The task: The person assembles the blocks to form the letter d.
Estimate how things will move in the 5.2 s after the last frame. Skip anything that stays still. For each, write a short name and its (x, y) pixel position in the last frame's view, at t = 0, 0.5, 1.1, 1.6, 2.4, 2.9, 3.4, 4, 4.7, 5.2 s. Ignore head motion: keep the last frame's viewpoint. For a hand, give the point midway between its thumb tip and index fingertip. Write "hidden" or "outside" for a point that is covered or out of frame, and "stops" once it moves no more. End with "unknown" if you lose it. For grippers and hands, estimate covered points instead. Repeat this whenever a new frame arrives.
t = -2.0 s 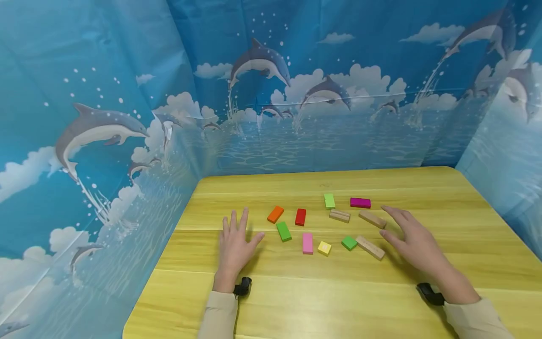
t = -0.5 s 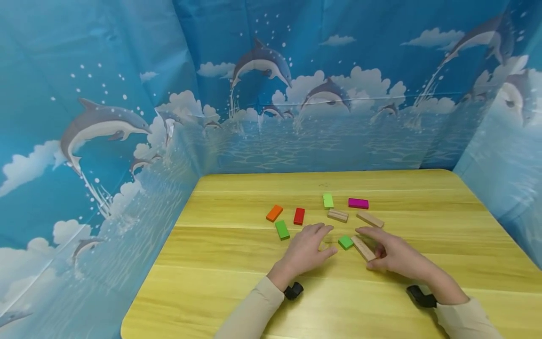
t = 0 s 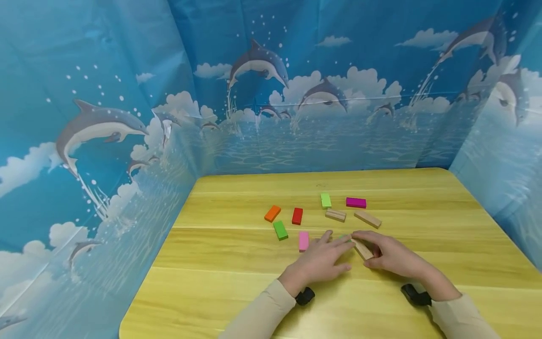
left hand: (362, 255) (369, 263) (373, 271) (372, 277) (371, 279) (369, 275) (372, 279) stops
right hand: (364, 248) (365, 249) (363, 255) (364, 257) (363, 258) (369, 253) (371, 238) (373, 215) stops

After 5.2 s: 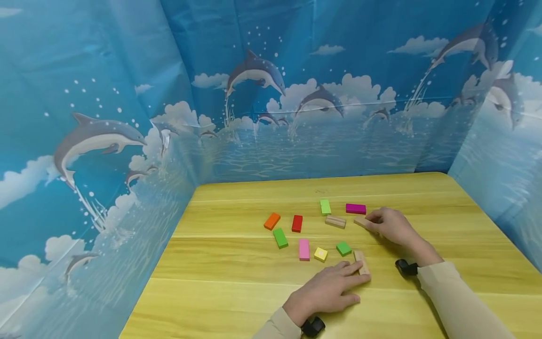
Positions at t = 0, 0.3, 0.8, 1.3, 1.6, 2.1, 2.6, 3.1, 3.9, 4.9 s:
long plain wooden block: (362, 223) (362, 223) (365, 225) (367, 226) (367, 226) (365, 227) (359, 229) (355, 234) (355, 237) (355, 239)
right hand: (372, 222) (373, 222) (373, 219) (372, 219) (371, 219) (371, 220) (365, 222) (360, 227) (359, 232) (359, 236)

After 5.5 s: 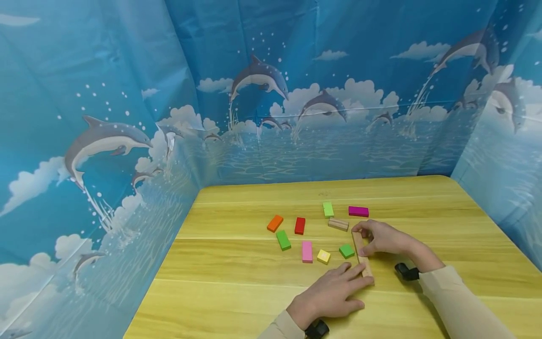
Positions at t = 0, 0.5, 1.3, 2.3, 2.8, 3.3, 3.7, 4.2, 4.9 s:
short wooden block with dark streak: (338, 224) (338, 224) (338, 224) (337, 223) (336, 223) (336, 225) (339, 222) (343, 219) (352, 221)
left hand: (378, 292) (378, 290) (378, 281) (377, 279) stops
right hand: (363, 242) (364, 229) (351, 219) (344, 223) (344, 225) (342, 222) (342, 217) (346, 215) (358, 216)

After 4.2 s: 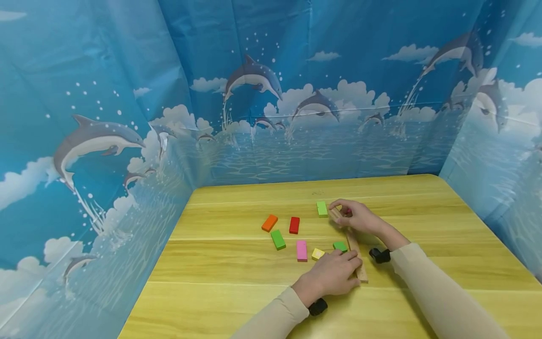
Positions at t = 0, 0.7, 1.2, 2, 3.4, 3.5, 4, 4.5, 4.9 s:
short wooden block with dark streak: (337, 218) (346, 219) stops
right hand: (340, 214) (351, 215) (352, 217) (353, 220) (356, 212) (358, 210) (360, 201) (356, 205) (355, 207)

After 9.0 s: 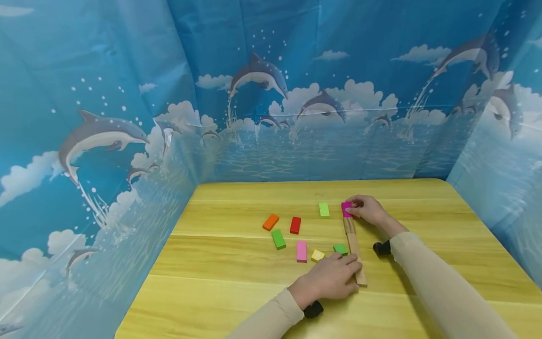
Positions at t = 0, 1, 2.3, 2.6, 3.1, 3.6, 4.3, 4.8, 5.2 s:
light green block: (324, 209) (324, 209) (324, 209) (324, 209) (324, 209) (325, 214) (318, 213) (318, 216) (318, 219)
left hand: (370, 276) (369, 276) (352, 242) (342, 228) (334, 215) (331, 215) (327, 215) (331, 221) (328, 221)
right hand: (355, 206) (355, 207) (360, 224) (361, 232) (362, 249) stops

